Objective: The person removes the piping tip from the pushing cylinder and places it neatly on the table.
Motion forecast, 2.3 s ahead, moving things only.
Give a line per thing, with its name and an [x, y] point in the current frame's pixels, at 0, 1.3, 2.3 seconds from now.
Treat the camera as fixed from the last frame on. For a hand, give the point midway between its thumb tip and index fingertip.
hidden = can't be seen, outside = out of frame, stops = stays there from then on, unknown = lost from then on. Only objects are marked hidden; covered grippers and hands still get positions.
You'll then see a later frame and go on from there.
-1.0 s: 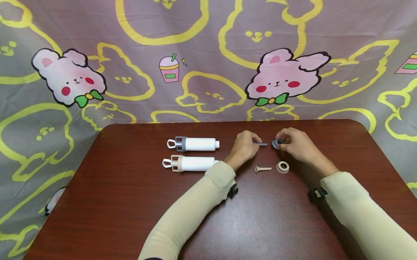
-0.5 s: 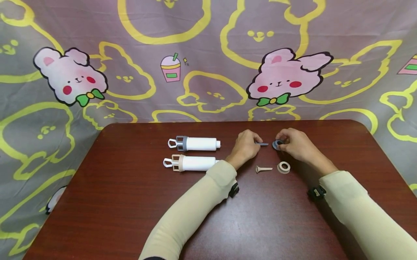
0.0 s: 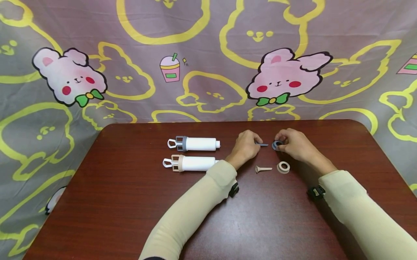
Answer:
left hand: [260, 144] [261, 144] [269, 136]

